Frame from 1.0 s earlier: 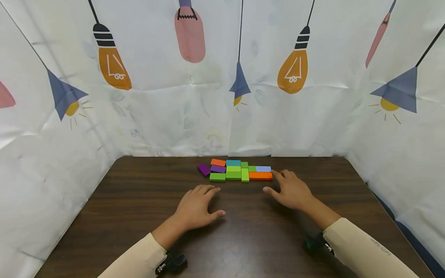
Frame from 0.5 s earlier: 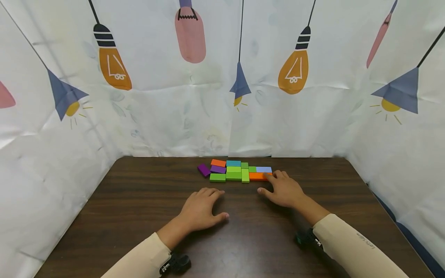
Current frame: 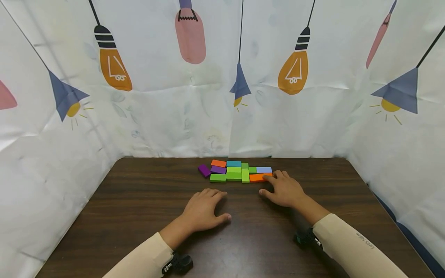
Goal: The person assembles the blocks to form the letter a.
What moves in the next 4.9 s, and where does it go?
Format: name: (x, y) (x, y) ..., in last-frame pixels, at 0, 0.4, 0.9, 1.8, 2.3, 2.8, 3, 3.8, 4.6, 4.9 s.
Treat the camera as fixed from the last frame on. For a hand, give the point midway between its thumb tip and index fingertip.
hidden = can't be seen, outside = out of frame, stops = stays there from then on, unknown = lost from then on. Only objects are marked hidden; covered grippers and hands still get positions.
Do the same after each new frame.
long orange block: (260, 178) (261, 182) (264, 184) stops
small green square block: (252, 170) (252, 170) (252, 170) (252, 170) (252, 170) (252, 170) (252, 170) (253, 169) (271, 181) (273, 189)
left hand: (222, 207) (225, 208) (230, 209) (248, 205) (255, 204) (257, 206) stops
right hand: (256, 185) (256, 188) (257, 192) (258, 194) (259, 190) (253, 174) (249, 171) (247, 171) (266, 185) (268, 194)

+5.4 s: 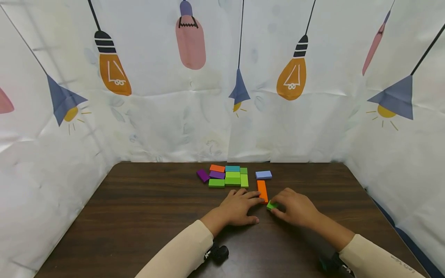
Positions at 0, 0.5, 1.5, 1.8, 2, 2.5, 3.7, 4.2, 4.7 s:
left hand: (257, 212) (257, 212) (257, 212) (257, 212) (257, 213) (257, 212) (242, 191) stops
right hand: (266, 211) (263, 214) (259, 199) stops

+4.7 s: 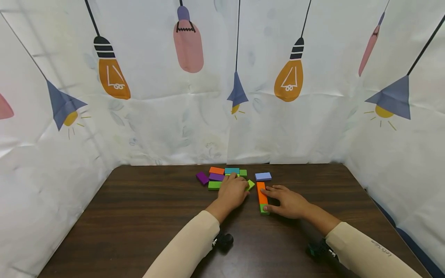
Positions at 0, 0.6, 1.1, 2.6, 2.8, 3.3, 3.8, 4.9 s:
left hand: (242, 191) (242, 190) (241, 187) (231, 181) (227, 183) stops

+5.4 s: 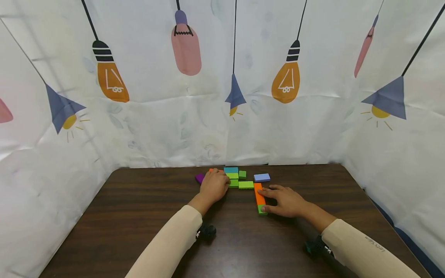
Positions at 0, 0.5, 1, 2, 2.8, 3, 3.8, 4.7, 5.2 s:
green rectangular block: hidden hidden (218, 187) (216, 192) (215, 192) (216, 195) (229, 203) (246, 218) (253, 225)
left hand: (222, 186) (222, 184) (211, 186) (209, 196) (206, 197) (208, 199) (222, 209) (239, 225) (246, 232)

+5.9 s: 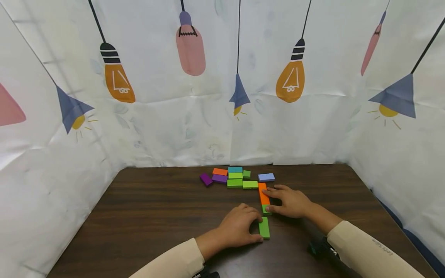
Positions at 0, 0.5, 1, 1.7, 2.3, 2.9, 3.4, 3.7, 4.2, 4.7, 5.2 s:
dark magenta-purple block: (207, 179) (207, 179) (207, 179) (207, 179) (207, 179) (208, 180) (208, 180) (209, 183) (209, 186) (210, 190) (219, 192)
left hand: (257, 233) (260, 231) (262, 228) (248, 213) (212, 189) (201, 183) (200, 183) (200, 185) (200, 188) (201, 193) (211, 196)

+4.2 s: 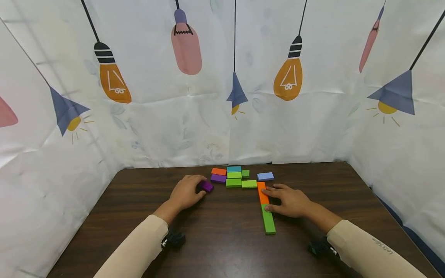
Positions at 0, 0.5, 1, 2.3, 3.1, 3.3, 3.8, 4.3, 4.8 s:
dark magenta-purple block: (207, 186) (208, 190) (217, 193) (242, 204) (250, 209) (250, 209) (254, 209) stops
left hand: (198, 188) (199, 193) (209, 197) (234, 209) (242, 213) (243, 214) (246, 214) stops

